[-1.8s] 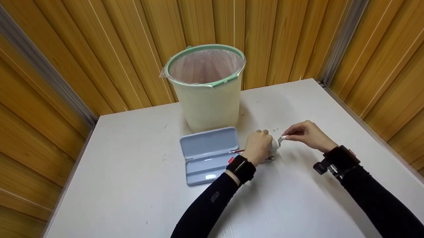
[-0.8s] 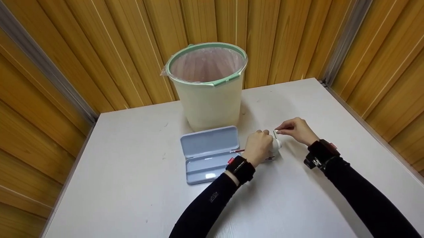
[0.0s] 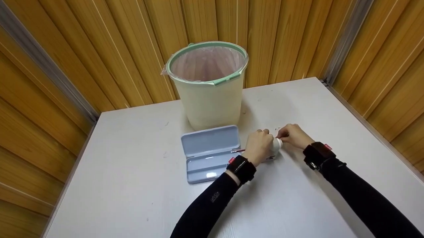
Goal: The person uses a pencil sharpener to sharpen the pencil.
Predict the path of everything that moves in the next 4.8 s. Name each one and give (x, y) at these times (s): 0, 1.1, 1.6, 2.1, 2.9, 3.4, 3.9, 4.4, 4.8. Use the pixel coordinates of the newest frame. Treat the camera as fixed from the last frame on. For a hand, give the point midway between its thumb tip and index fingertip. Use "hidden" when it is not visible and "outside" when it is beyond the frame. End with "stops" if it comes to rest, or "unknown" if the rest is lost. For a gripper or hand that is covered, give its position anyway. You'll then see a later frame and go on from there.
white pencil sharpener crank handle: (277, 138) (281, 152) (282, 155) (283, 154) (285, 146) (284, 139) (282, 136) (278, 132) (275, 133)
right hand: (282, 143) (286, 158) (289, 160) (291, 161) (292, 149) (289, 139) (288, 134) (282, 130) (280, 132)

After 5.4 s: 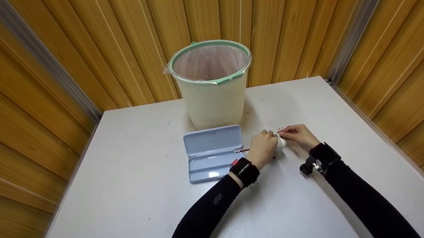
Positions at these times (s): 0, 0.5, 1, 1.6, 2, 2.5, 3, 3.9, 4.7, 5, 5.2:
white pencil sharpener crank handle: (278, 135) (278, 135) (278, 136) (285, 143) (284, 149) (284, 153) (285, 154) (288, 148) (288, 142) (288, 140) (286, 137)
right hand: (282, 136) (282, 138) (283, 139) (286, 148) (288, 153) (290, 158) (292, 160) (296, 151) (294, 143) (293, 142) (291, 138)

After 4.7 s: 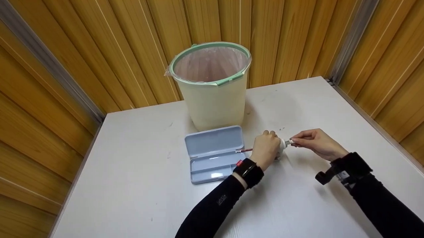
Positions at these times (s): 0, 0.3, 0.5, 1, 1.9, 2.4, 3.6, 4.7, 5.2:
white pencil sharpener crank handle: (289, 142) (289, 140) (287, 137) (286, 135) (281, 132) (280, 138) (285, 152) (289, 151) (289, 143)
right hand: (295, 144) (294, 142) (292, 139) (291, 135) (286, 132) (284, 141) (291, 158) (297, 157) (296, 145)

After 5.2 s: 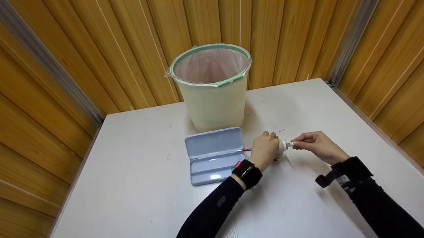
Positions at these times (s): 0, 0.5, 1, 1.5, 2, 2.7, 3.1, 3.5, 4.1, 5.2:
white pencil sharpener crank handle: (290, 145) (287, 139) (287, 136) (285, 134) (281, 134) (281, 138) (287, 142) (286, 150) (286, 155) (289, 151)
right hand: (296, 147) (294, 138) (292, 135) (292, 132) (286, 134) (286, 141) (289, 149) (291, 154) (293, 160) (297, 157)

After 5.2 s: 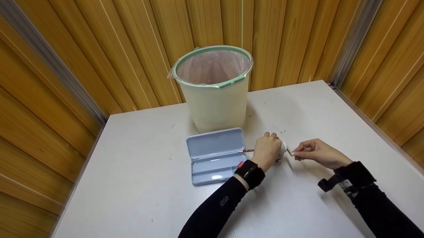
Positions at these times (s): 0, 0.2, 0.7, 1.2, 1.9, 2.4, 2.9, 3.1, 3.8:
white pencil sharpener crank handle: (290, 153) (291, 151) (290, 144) (287, 136) (282, 140) (287, 142) (287, 152) (287, 154) (290, 154)
right hand: (298, 158) (298, 155) (297, 145) (293, 138) (286, 143) (289, 148) (293, 157) (293, 159) (298, 158)

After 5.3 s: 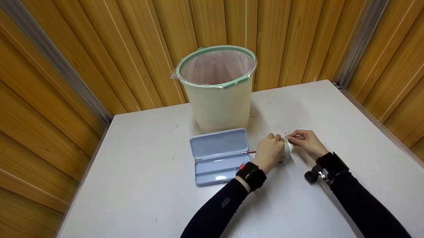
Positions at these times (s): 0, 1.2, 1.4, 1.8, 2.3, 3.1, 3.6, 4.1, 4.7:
white pencil sharpener crank handle: (286, 139) (293, 147) (292, 152) (292, 158) (295, 156) (293, 141) (291, 136) (288, 135) (287, 137)
right hand: (289, 140) (293, 153) (295, 156) (300, 164) (303, 159) (298, 141) (295, 136) (292, 134) (290, 136)

